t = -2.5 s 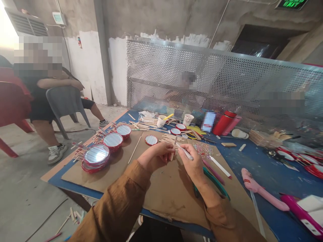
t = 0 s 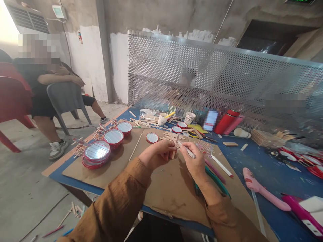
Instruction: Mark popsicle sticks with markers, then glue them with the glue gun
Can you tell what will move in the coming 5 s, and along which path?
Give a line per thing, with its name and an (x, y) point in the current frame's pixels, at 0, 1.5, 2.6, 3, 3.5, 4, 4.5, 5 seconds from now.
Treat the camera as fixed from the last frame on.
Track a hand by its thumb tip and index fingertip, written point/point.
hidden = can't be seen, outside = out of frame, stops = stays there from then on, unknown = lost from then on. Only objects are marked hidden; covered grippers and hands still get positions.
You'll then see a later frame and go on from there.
white marker pen: (188, 151) (190, 151) (188, 151) (188, 151) (188, 150) (188, 151) (189, 151) (201, 152)
right hand: (182, 146)/(182, 146) (183, 145)/(183, 146) (182, 146)/(182, 146) (182, 146)/(182, 146) (182, 146)/(182, 146) (182, 146)/(182, 146) (182, 146)/(182, 146) (194, 143)/(186, 147)

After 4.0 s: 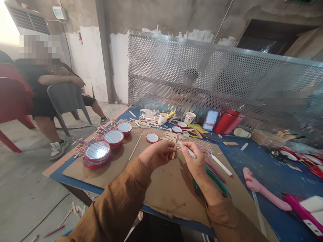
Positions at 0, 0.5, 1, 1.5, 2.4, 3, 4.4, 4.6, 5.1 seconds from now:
white marker pen: (188, 151) (189, 150) (201, 151) (195, 154) (194, 154) (195, 153) (196, 153) stops
right hand: (182, 145)/(182, 146) (181, 145)/(182, 145) (194, 142)/(186, 147) (188, 145)/(183, 150) (185, 145)/(180, 150) (186, 144)/(182, 149) (186, 143)/(181, 148) (187, 144)/(181, 148) (191, 143)/(184, 146)

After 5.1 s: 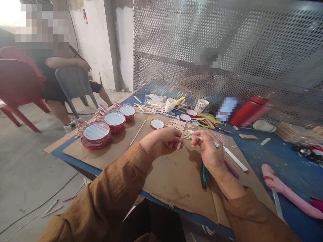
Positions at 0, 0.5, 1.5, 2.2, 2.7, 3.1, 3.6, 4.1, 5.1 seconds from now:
white marker pen: (210, 142) (209, 142) (204, 142) stops
right hand: (202, 131)/(193, 134) (199, 132)/(192, 134) (193, 134)/(196, 137) stops

